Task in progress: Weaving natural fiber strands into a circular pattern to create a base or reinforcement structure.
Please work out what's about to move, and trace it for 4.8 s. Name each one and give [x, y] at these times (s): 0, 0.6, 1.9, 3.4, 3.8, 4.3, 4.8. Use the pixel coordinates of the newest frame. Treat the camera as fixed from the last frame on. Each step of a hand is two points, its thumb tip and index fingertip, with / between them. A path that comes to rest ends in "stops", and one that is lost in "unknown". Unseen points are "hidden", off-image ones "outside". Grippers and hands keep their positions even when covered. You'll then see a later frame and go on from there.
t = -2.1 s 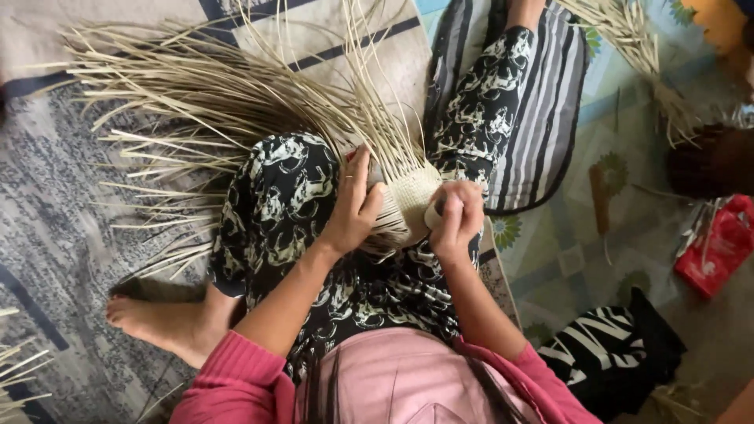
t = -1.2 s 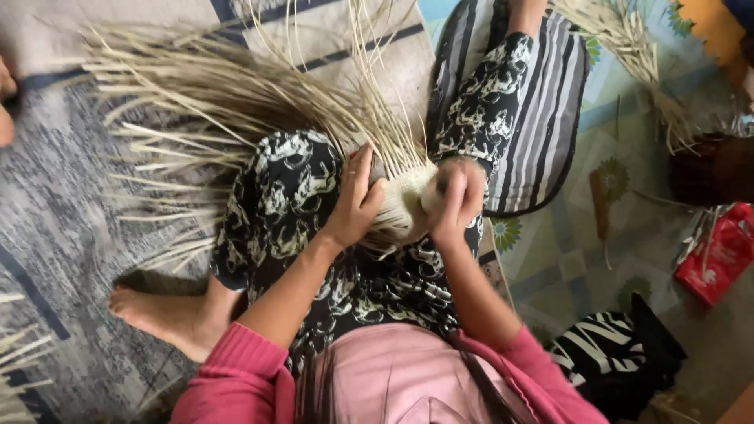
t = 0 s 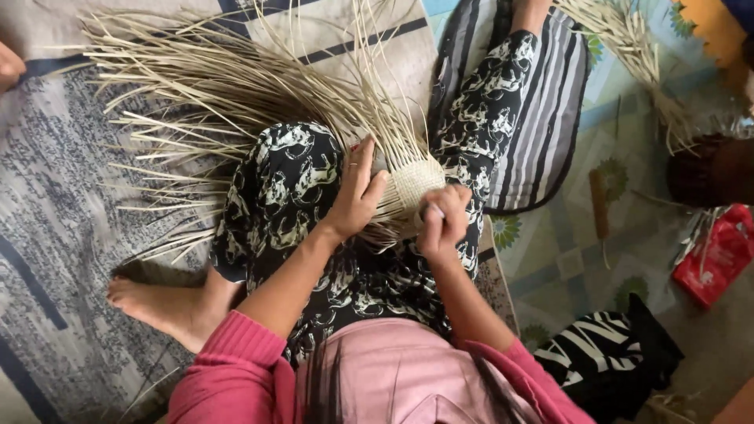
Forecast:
small dark bottle with white label: [429, 212] [402, 184] hidden [429, 134] [534, 229] [527, 236] [527, 236]
left hand: [389, 172]/[375, 133] [386, 173]/[371, 135] [401, 166]/[383, 129] [393, 178]/[381, 133] [387, 180]/[389, 151] [395, 184]/[369, 137] [394, 185]/[387, 141]
right hand: [430, 202]/[420, 208] [417, 152]/[410, 153] [429, 121]/[421, 108] [459, 96]/[446, 97] [548, 222]/[556, 221] [511, 187]/[517, 182] [458, 146]/[446, 142]

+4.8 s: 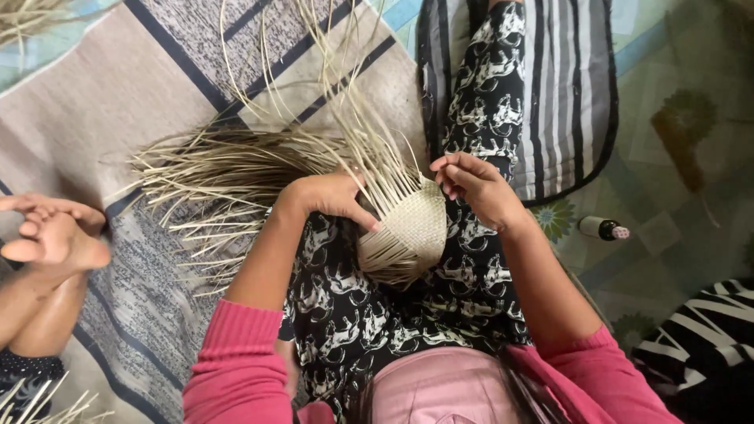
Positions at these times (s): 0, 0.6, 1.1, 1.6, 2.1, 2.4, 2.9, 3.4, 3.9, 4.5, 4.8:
partly woven straw basket on a mold: [403, 228] [404, 225] [405, 228] [402, 224] [405, 222] [407, 226] [403, 226] [395, 224] [388, 232] [381, 240] [385, 241]
left hand: [379, 234]/[381, 180] [380, 236]/[375, 185] [383, 242]/[395, 203] [389, 240]/[362, 218] [394, 234]/[398, 183] [393, 237]/[401, 187] [387, 242]/[387, 199] [386, 231]/[361, 157] [383, 224]/[358, 163] [383, 213]/[361, 168] [385, 221]/[356, 166]
right hand: [450, 168]/[436, 167] [441, 167]/[425, 162] [410, 215]/[398, 168] [444, 216]/[439, 169] [434, 222]/[426, 166] [427, 227]/[416, 170] [425, 225]/[415, 167] [400, 217]/[386, 188] [377, 220]/[377, 212] [398, 227]/[381, 198] [376, 210]/[370, 198]

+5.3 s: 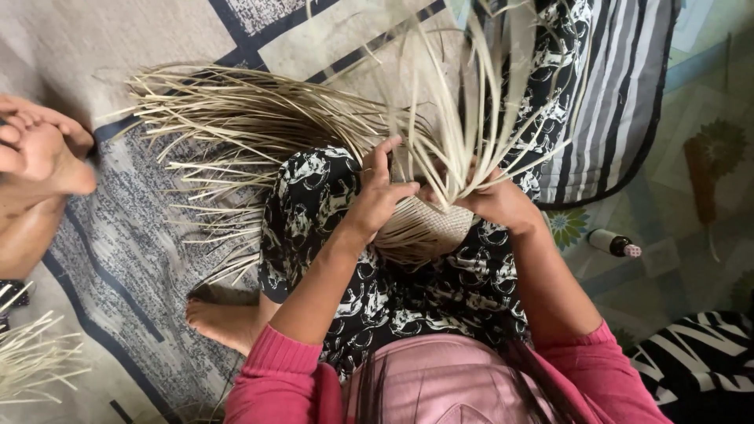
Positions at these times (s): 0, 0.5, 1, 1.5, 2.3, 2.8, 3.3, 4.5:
left hand: [424, 188]/[401, 138] [437, 202]/[407, 127] [443, 191]/[408, 132] [434, 192]/[410, 128] [445, 195]/[420, 124] [440, 191]/[416, 128] [444, 193]/[416, 127] [440, 188]/[429, 174]
right hand: [445, 201]/[434, 172] [435, 188]/[427, 172] [440, 192]/[436, 177] [440, 195]/[432, 180] [446, 193]/[436, 180] [440, 187]/[433, 179] [437, 178]/[434, 166] [443, 177]/[448, 165]

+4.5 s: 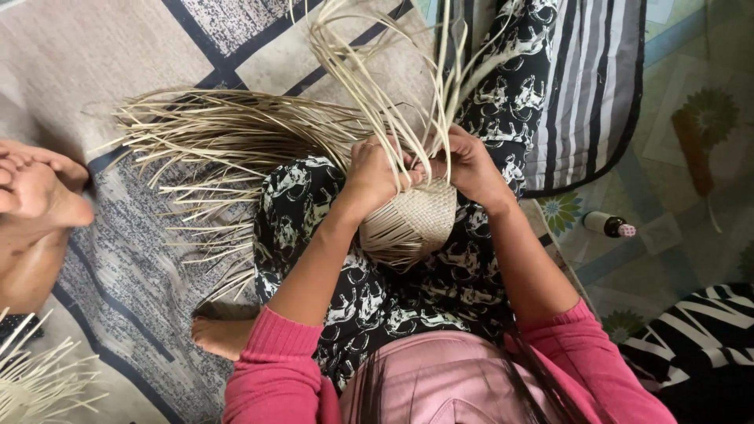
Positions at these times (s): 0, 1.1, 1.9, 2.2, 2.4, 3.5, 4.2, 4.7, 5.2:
partly woven straw basket on a mold: [408, 217] [404, 219] [407, 215] [405, 214] [407, 216] [415, 208] [402, 196] [399, 194] [405, 197]
left hand: [418, 182]/[408, 169] [414, 179]/[406, 170] [426, 167]/[407, 156] [413, 160]/[398, 147] [414, 160]/[400, 145] [450, 196]/[452, 181] [459, 219]/[457, 190] [458, 215]/[456, 186] [456, 194]/[467, 169]
right hand: [418, 171]/[422, 159] [417, 182]/[421, 177] [437, 157]/[439, 144] [425, 189]/[412, 160] [395, 181]/[400, 160] [461, 162]/[450, 157] [434, 160]/[445, 161] [436, 162]/[435, 169] [412, 144]/[417, 149]

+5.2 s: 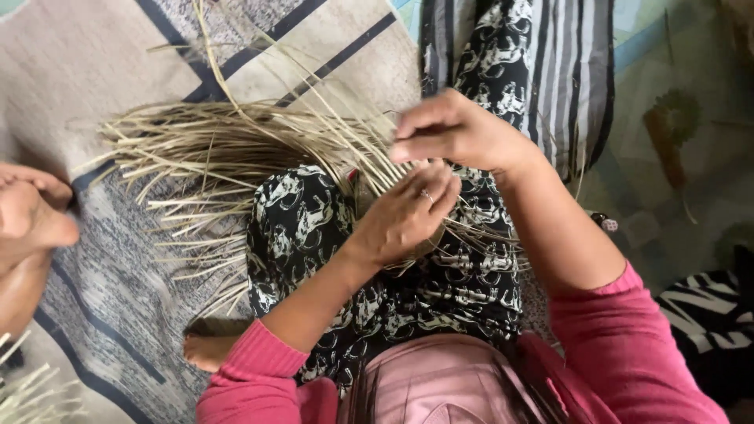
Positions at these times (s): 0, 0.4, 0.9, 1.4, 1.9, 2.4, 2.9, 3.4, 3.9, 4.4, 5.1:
partly woven straw basket on a mold: [395, 206] [420, 216] [414, 219] [416, 213] [405, 214] [408, 216] [409, 225] [406, 220] [395, 213] [383, 216] [375, 223]
single straw weaving strand: hidden [227, 283] [277, 281] [390, 201] [372, 200] [392, 182] [394, 180] [396, 178] [359, 210] [360, 209] [313, 199]
left hand: [445, 199]/[455, 174] [385, 192]/[386, 186] [403, 183]/[395, 184] [381, 207]/[383, 212] [367, 201]/[363, 200] [387, 185]/[384, 179] [423, 171]/[416, 169] [377, 186]/[367, 179] [353, 218]/[351, 207] [351, 214]/[347, 204] [355, 210]/[354, 210]
right hand: [399, 154]/[404, 158] [425, 110]/[426, 107] [400, 148]/[407, 157] outside/[458, 8] [429, 175]/[432, 167] [435, 184]/[430, 166] [435, 181]/[429, 172] [435, 178]/[420, 179] [441, 228]/[417, 157] [412, 221]/[393, 184] [371, 248]/[348, 215]

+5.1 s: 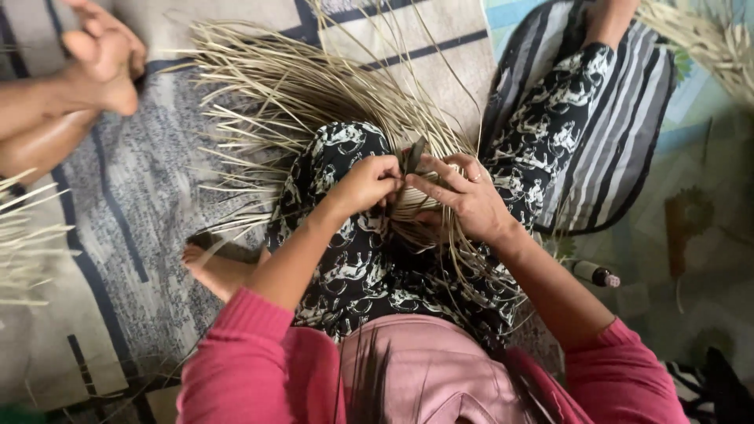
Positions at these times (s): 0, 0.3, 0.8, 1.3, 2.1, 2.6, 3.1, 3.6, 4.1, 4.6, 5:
partly woven straw basket on a mold: [419, 200] [411, 200] [422, 196] [428, 192] [439, 194] [454, 189] [450, 190] [439, 195] [436, 195] [445, 192] [437, 191]
single straw weaving strand: [375, 158] [357, 148] hidden hidden hidden hidden hidden hidden hidden hidden hidden
left hand: [400, 185]/[399, 186] [324, 120]/[314, 134] [279, 212]/[275, 199] [335, 155]/[333, 151] [428, 181]/[416, 136] [439, 181]/[419, 139] [438, 182]/[408, 145] [437, 187]/[435, 157] [428, 182]/[424, 168] [433, 175]/[437, 104] [435, 170]/[430, 122]
right hand: [413, 219]/[405, 180] [413, 217]/[403, 180] [412, 214]/[403, 178] [419, 202]/[409, 175] [451, 170]/[442, 166] [449, 79]/[436, 76] [510, 35]/outside [441, 197]/[445, 159] [450, 191]/[469, 148] [443, 185]/[439, 154] [450, 181]/[437, 179]

